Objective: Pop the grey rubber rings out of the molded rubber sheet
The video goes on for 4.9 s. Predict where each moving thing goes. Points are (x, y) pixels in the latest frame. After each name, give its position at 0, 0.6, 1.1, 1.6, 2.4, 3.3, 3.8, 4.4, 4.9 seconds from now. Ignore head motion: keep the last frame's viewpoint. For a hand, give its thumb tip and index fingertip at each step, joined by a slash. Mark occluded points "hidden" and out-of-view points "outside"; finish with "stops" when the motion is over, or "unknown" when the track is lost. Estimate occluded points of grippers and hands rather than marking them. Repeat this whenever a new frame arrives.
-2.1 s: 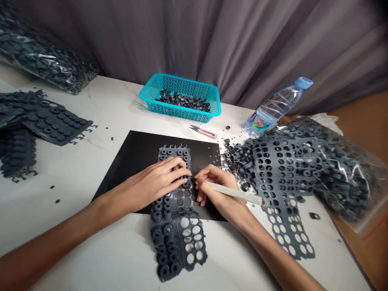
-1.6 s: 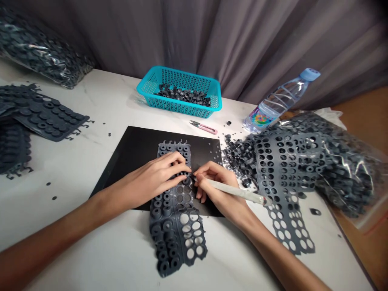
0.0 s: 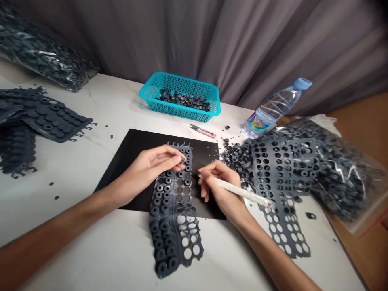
white pen-shaped craft knife: (239, 191) (233, 192) (233, 193) (232, 194) (229, 191) (227, 186) (222, 186) stops
small grey rubber ring: (182, 161) (184, 169) (188, 174) (189, 175) (186, 167) hidden hidden hidden hidden
left hand: (183, 160)/(184, 159) (185, 164)/(193, 166) (189, 169)/(199, 169) (190, 172)/(200, 170) (184, 160)/(193, 161) (177, 175)/(181, 175) stops
right hand: (201, 174)/(201, 175) (201, 169)/(201, 175) (199, 169)/(200, 175) (199, 169)/(200, 175) (199, 169)/(199, 175) (196, 174)/(195, 175) (192, 177)/(192, 178) stops

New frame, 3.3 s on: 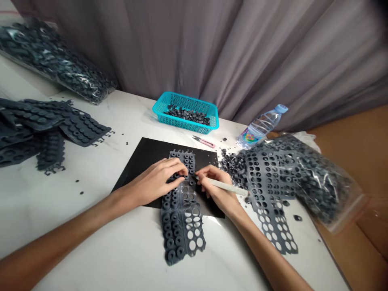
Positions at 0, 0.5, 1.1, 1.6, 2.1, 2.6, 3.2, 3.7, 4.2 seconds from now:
small grey rubber ring: (192, 179) (192, 179) (192, 179) (191, 182) (192, 180) (191, 180) (189, 177) (187, 175) (191, 151)
left hand: (185, 177)/(188, 177) (185, 179)/(188, 178) (185, 178)/(188, 177) (185, 178)/(189, 179) (186, 179)/(190, 177) (184, 179)/(191, 178) (183, 155)/(186, 155) (187, 169)/(191, 178) (190, 143)/(193, 150)
right hand: (200, 177)/(199, 178) (196, 179)/(197, 181) (196, 179)/(196, 180) (195, 180)/(196, 182) (197, 180)/(198, 181) (196, 180)/(197, 182) (194, 183)/(198, 187) (202, 168)/(202, 173) (207, 165)/(203, 171)

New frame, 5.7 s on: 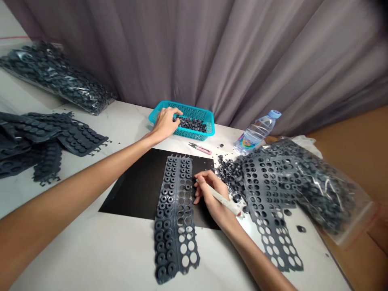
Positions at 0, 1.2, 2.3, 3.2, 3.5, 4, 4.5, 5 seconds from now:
small grey rubber ring: hidden (189, 184) (188, 176) (191, 179) stops
left hand: (179, 121)/(183, 118) (186, 186)/(192, 178) (185, 173)/(191, 174) (189, 178)/(197, 175) stops
right hand: (199, 176)/(196, 179) (195, 183)/(197, 185) (201, 175)/(201, 179) (198, 178)/(199, 183) stops

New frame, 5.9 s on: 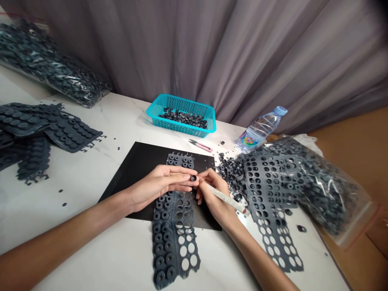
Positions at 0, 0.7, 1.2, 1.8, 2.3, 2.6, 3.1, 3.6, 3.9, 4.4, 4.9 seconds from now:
white pen-shaped craft knife: (224, 197) (223, 197) (219, 191) (216, 195) (216, 194) (216, 195) (224, 190) (221, 194) (221, 195) (194, 204) (194, 203)
small grey rubber ring: hidden hidden (187, 181) (187, 181) (186, 181) (187, 179) (183, 174) (187, 179) (188, 181) (189, 181) (182, 187)
left hand: (191, 177)/(198, 173) (189, 142)/(194, 139) (182, 181)/(185, 178) (182, 183)/(185, 179) (182, 181)/(187, 180) (183, 179)/(185, 181) (183, 167)/(187, 171) (186, 173)/(194, 176) (189, 177)/(196, 177) (192, 185)/(196, 179) (184, 190)/(189, 180)
right hand: (197, 176)/(198, 183) (198, 176)/(197, 182) (194, 175)/(195, 178) (191, 182)/(190, 184) (190, 181)/(190, 184) (190, 183)/(190, 185) (198, 172)/(197, 175) (197, 173)/(197, 178) (197, 174)/(196, 177) (202, 183)/(189, 169) (194, 148)/(195, 145)

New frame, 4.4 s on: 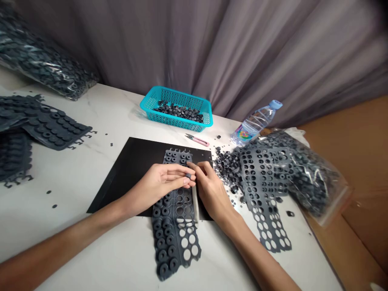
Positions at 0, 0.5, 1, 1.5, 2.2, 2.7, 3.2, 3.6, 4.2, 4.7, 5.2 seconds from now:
pink thread snips: (198, 141) (196, 141) (202, 136) (209, 184) (200, 193) (199, 195) stops
small grey rubber ring: (189, 175) (183, 181) (183, 186) (185, 185) (183, 186) (182, 188) (185, 191) stops
left hand: (192, 179)/(196, 173) (185, 185)/(190, 174) (184, 190)/(185, 183) (182, 181)/(187, 182) (182, 182)/(185, 183) (182, 182)/(184, 185) (183, 187)/(185, 187) stops
right hand: (202, 177)/(188, 163) (192, 143)/(193, 139) (205, 138)/(199, 137) (210, 191)/(204, 180) (205, 199)/(198, 180) (202, 203)/(199, 179) stops

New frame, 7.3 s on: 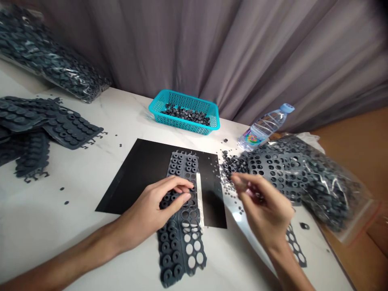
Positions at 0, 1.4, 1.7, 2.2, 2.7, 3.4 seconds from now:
white pen-shaped craft knife: (200, 199) (200, 199) (200, 199) (200, 199) (219, 208) (249, 212)
pink thread snips: (250, 189) (206, 156) (204, 152) stops
grey molded rubber ring sheet: (181, 216) (182, 214) (182, 214) (181, 216) (181, 220) (180, 228)
left hand: (190, 196)/(194, 190) (192, 172)/(198, 167) (192, 174)/(196, 170) (190, 177)/(195, 170) (190, 180)/(195, 177) (192, 186)/(197, 182)
right hand: (237, 186)/(234, 181) (209, 164)/(203, 146) (208, 157)/(198, 150) (204, 161)/(199, 150) (217, 195)/(206, 168) (223, 174)/(215, 176)

